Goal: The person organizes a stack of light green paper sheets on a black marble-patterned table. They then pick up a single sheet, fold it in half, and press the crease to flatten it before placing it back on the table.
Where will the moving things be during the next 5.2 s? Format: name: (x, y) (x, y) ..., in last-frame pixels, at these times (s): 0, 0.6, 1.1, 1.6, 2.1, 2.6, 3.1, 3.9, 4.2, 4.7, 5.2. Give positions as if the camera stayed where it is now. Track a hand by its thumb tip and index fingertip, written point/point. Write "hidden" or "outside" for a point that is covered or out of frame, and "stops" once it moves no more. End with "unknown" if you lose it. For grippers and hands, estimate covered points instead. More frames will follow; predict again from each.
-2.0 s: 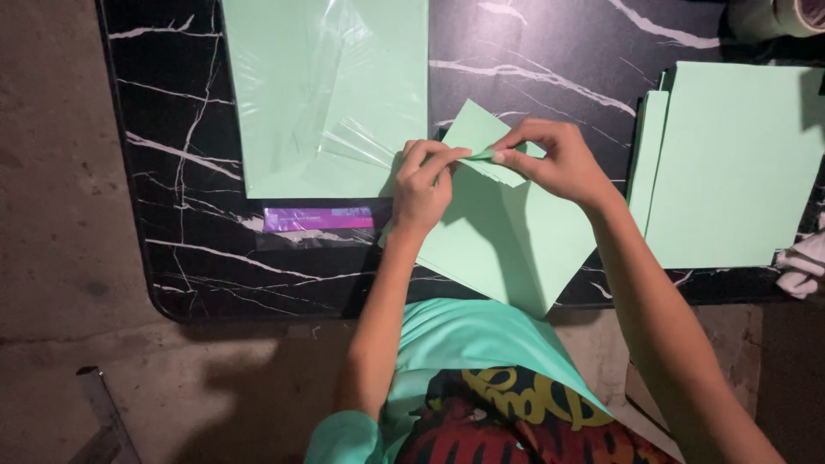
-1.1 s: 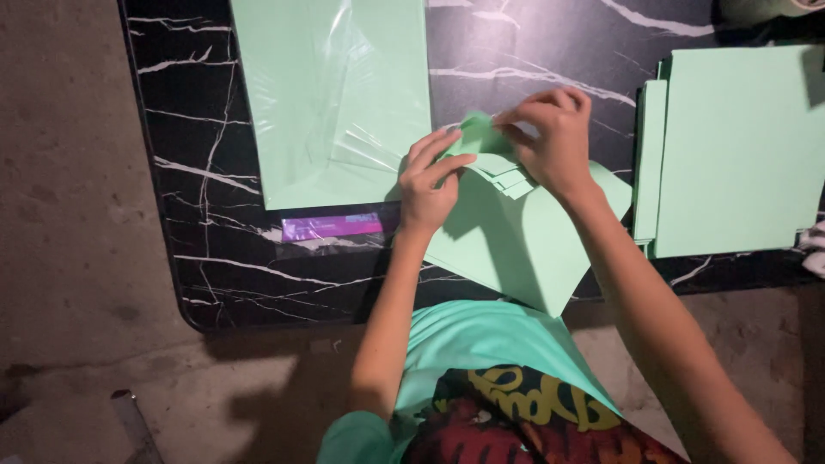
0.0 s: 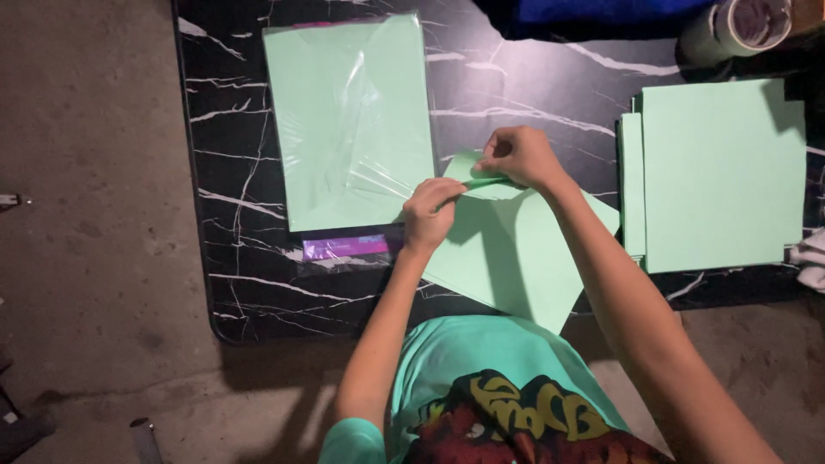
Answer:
stack of light green paper sheets: (513, 245) (511, 247) (515, 243) (511, 243) (509, 240) (553, 165) (590, 182) (663, 174) (658, 201) (654, 168) (628, 142)
left hand: (453, 192)/(460, 185) (450, 192)/(458, 181) (450, 188)/(463, 173) (449, 191)/(457, 179) (451, 185)/(449, 169) (467, 201)/(437, 162) (529, 190)/(509, 160) (602, 171)/(559, 150) (556, 168)/(560, 157) (623, 148)/(589, 132) (530, 164)/(524, 151)
right hand: (481, 168)/(488, 156) (494, 169)/(491, 158) (495, 180)/(494, 172) (494, 155)/(493, 118) (522, 202)/(527, 185) (614, 174)/(618, 149) (626, 206)/(644, 171) (781, 184)/(711, 156) outside/(721, 166) (701, 143)/(693, 133) (623, 170)/(631, 157)

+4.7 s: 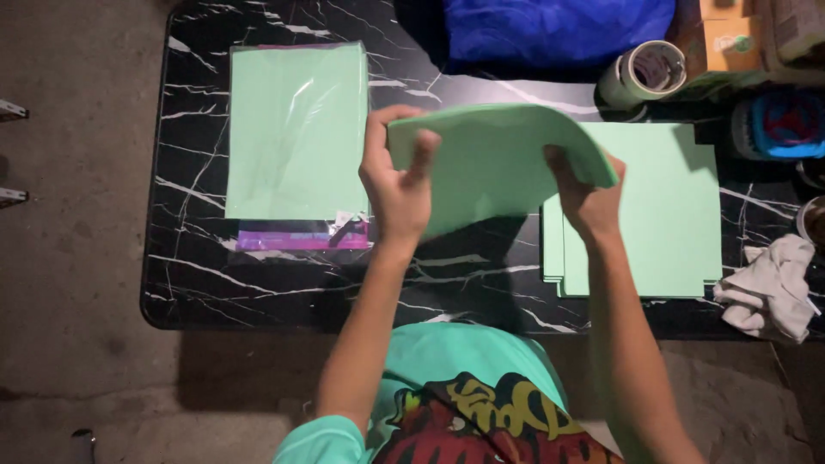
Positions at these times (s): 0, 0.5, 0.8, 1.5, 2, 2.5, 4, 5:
stack of light green paper sheets: (490, 165) (513, 167) (532, 161) (516, 145) (491, 156) (468, 201) (468, 210) (468, 210)
stack of light green paper sheets: (637, 210) (637, 210) (637, 210) (637, 210) (637, 210) (637, 210) (637, 210) (647, 224)
left hand: (416, 126)/(414, 127) (433, 184)/(426, 174) (438, 194)/(434, 183) (439, 218)/(436, 202) (418, 236)/(416, 230) (416, 274)/(410, 274) (439, 199)/(395, 177) (596, 235)/(571, 212)
right hand: (546, 156)/(546, 152) (521, 195)/(529, 185) (509, 198)/(515, 194) (497, 223)/(496, 221) (518, 240)/(514, 246) (510, 266)/(511, 258) (542, 237)/(591, 210) (577, 260)/(594, 244)

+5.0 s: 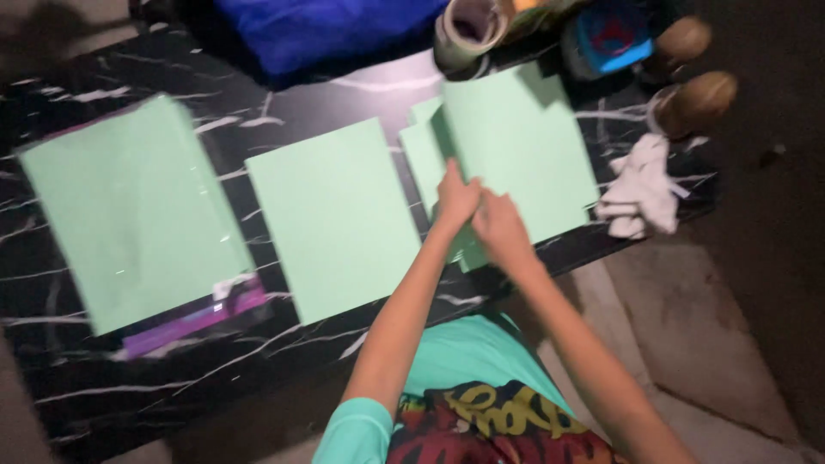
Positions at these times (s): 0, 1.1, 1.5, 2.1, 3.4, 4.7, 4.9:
stack of light green paper sheets: (513, 161) (593, 135) (558, 107) (414, 275) (355, 219) (364, 235) (366, 235)
left hand: (487, 175)/(458, 157) (498, 167)/(495, 172) (446, 205)/(430, 175) (296, 306)/(313, 276) (267, 227)/(240, 212) (293, 243)/(266, 244) (295, 246)/(265, 249)
right hand: (471, 214)/(482, 190) (572, 159)/(571, 158) (549, 183)/(544, 171) (463, 210)/(447, 188) (433, 187)/(430, 179) (432, 197)/(432, 188) (432, 194)/(432, 186)

